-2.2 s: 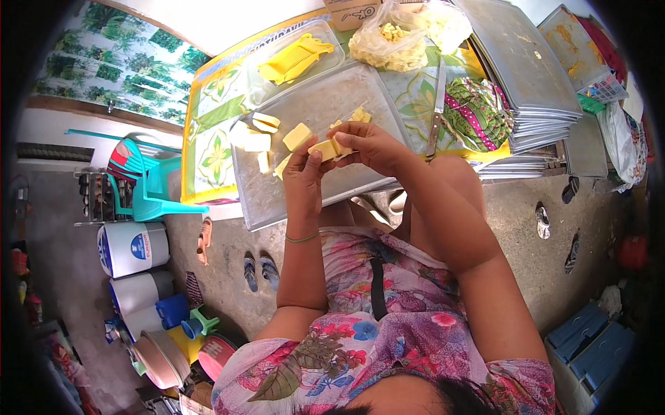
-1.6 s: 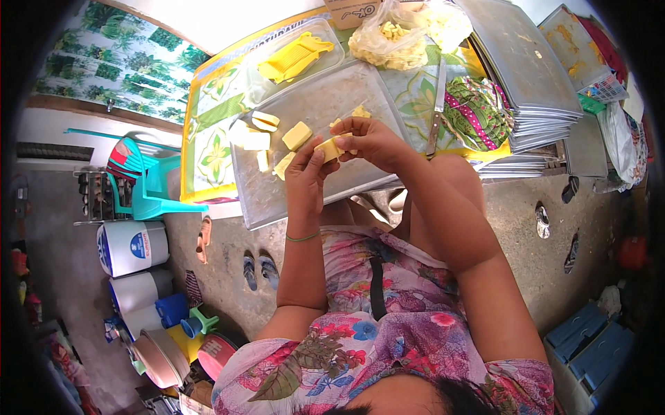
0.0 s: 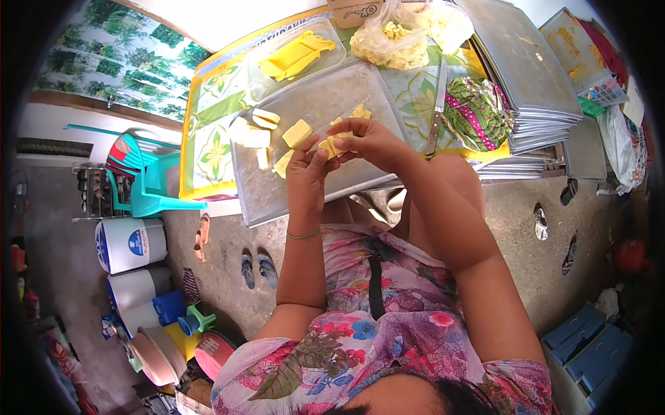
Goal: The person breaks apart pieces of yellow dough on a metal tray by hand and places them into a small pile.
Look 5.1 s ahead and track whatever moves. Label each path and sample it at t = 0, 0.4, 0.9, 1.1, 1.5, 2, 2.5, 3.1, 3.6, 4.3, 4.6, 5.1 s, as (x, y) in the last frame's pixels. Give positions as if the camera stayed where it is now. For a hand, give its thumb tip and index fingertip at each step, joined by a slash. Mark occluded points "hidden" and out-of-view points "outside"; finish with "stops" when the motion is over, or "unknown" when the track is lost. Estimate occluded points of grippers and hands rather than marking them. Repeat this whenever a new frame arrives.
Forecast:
yellow dough slab: (332, 146) (337, 146) (337, 147) (337, 148) (316, 153) (317, 152) (325, 147) (330, 148) (335, 146) (334, 145) (337, 145) (332, 150)
right hand: (337, 141)/(331, 132) (335, 151)/(331, 137) (336, 148)/(332, 137) (334, 152)/(332, 140) (350, 153)/(342, 144) (346, 146)/(337, 133) (335, 147)/(328, 136) (334, 145)/(331, 137) (334, 150)/(332, 140) (335, 144)/(332, 136) (337, 140)/(335, 136) (344, 158)/(334, 151)

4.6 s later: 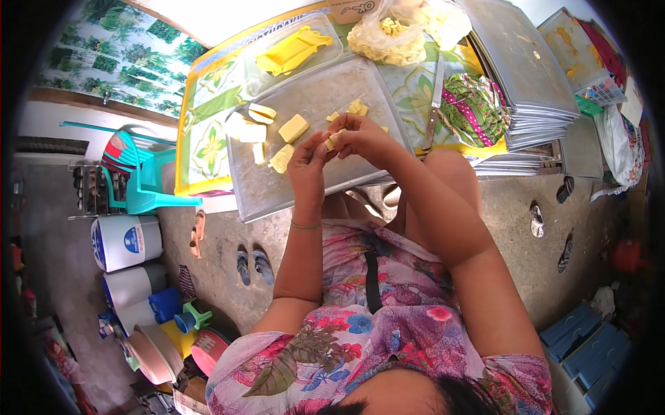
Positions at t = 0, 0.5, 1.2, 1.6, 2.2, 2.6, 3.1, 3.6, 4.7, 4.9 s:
yellow dough slab: (334, 140) (328, 145) (350, 137) (349, 131) (339, 128) (338, 129) (330, 132) (331, 136) stops
left hand: (322, 141)/(322, 131) (320, 146)/(323, 133) (352, 143)/(341, 127) (357, 135)/(344, 116) (335, 131)/(327, 117) (336, 134)/(331, 119) (326, 133)/(322, 118) (335, 136)/(317, 118) (329, 140)/(325, 129) (330, 140)/(324, 130)
right hand: (333, 135)/(331, 131) (340, 153)/(330, 146) (360, 137)/(356, 126) (354, 138)/(348, 118) (353, 130)/(345, 115) (346, 135)/(341, 121) (349, 129)/(343, 118) (339, 135)/(332, 124) (335, 136)/(331, 129) (334, 135)/(331, 127)

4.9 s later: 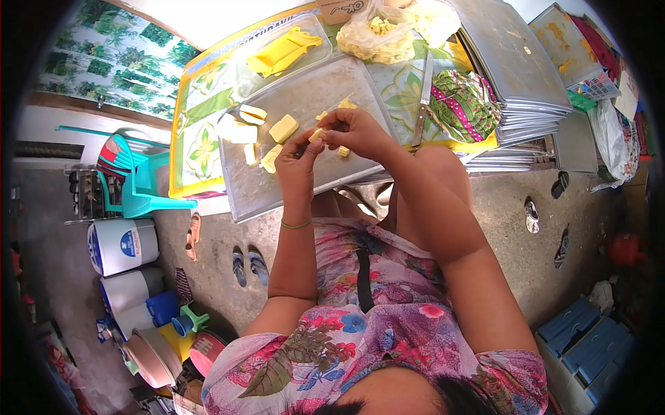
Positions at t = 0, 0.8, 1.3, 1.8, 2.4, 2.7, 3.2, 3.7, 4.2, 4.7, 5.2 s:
right hand: (323, 133)/(321, 126) (326, 133)/(319, 125) (327, 138)/(320, 126) (325, 138)/(321, 130) (328, 127)/(325, 128) (326, 135)/(323, 130) (328, 136)/(321, 129) (330, 140)/(323, 127) (331, 138)/(323, 126) (330, 118)/(324, 122) (321, 139)/(321, 128)

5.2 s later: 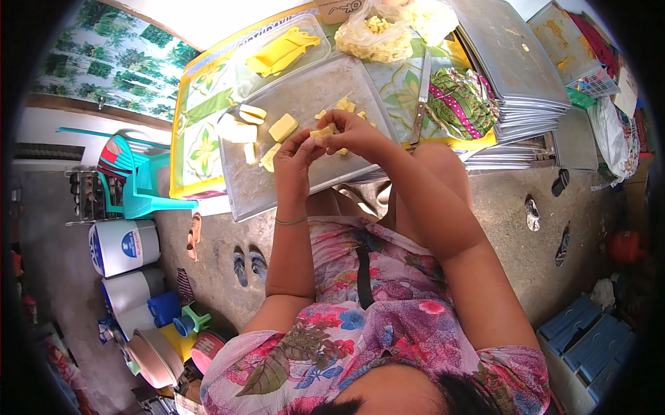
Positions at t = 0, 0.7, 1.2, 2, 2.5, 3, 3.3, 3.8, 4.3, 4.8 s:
clump of yellow dough cubes: (345, 106) (345, 106) (345, 106) (345, 106) (345, 110) (345, 106) (333, 111) (326, 116) stops
left hand: (310, 137)/(310, 128) (307, 137)/(312, 132) (311, 138)/(316, 137) (311, 145)/(311, 134) (353, 120)/(344, 98) (345, 110)/(341, 100) (325, 115)/(329, 107) (313, 119)/(321, 113) stops
right hand: (320, 138)/(319, 127) (324, 135)/(320, 129) (321, 136)/(322, 134) (329, 129)/(317, 115) (362, 89)/(356, 81) (356, 103)/(353, 88) (338, 118)/(331, 99) (332, 126)/(324, 100) (335, 114)/(328, 107) (333, 116)/(328, 108)

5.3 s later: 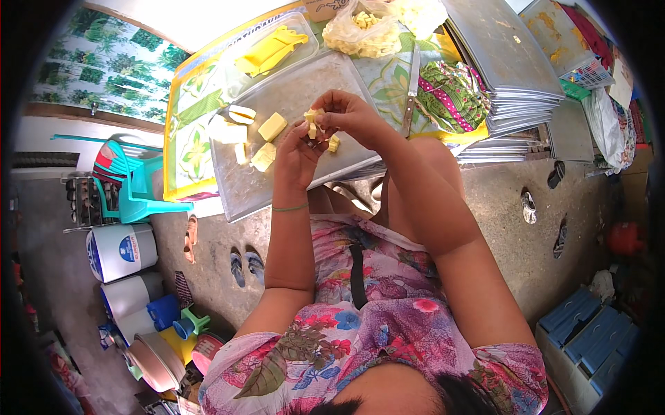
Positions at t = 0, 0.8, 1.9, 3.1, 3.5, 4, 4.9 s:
clump of yellow dough cubes: (313, 120) (314, 121) (315, 118) (327, 114) stops
left hand: (302, 124)/(311, 119) (306, 121)/(313, 120) (304, 121)/(307, 119) (322, 120)/(316, 118) (330, 121)/(330, 117) (309, 117)/(318, 113) (312, 118)/(316, 112)
right hand: (319, 116)/(314, 109) (316, 115)/(315, 109) (312, 126)/(312, 118) (362, 111)/(362, 106) (338, 126)/(338, 111) (327, 116)/(324, 103) (324, 119)/(323, 106)

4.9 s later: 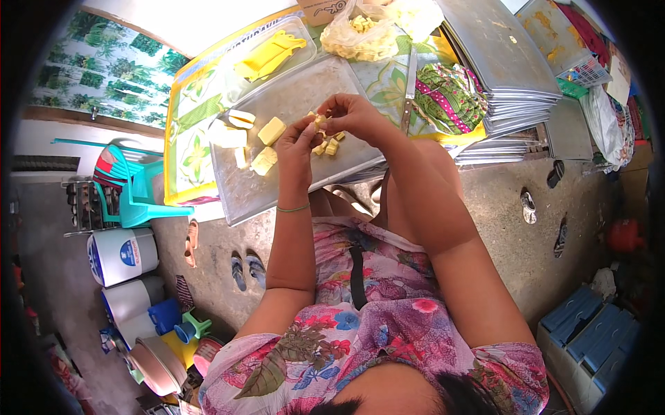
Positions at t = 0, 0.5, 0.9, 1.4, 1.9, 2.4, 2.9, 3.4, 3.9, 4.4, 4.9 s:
rectangular yellow dough block: (272, 131) (272, 131) (272, 131) (272, 131) (272, 131) (272, 131) (272, 131) (274, 128) (304, 133) (302, 151) (280, 156)
left hand: (310, 122)/(313, 116) (317, 126)/(318, 119) (318, 126)/(318, 120) (319, 131)/(316, 125) (323, 129)/(319, 125) (317, 125)/(317, 126) (314, 124)/(314, 118) (285, 129)/(271, 117) (308, 140)/(296, 118) (315, 154)/(292, 131) (279, 147)/(277, 132)
right hand: (322, 123)/(320, 111) (324, 124)/(322, 112) (323, 123)/(322, 114) (346, 124)/(343, 122) (343, 123)/(341, 119) (322, 127)/(319, 119) (319, 119)/(318, 115) (328, 110)/(330, 105) (315, 116)/(316, 113) (314, 139)/(311, 130) (300, 131)/(292, 125)

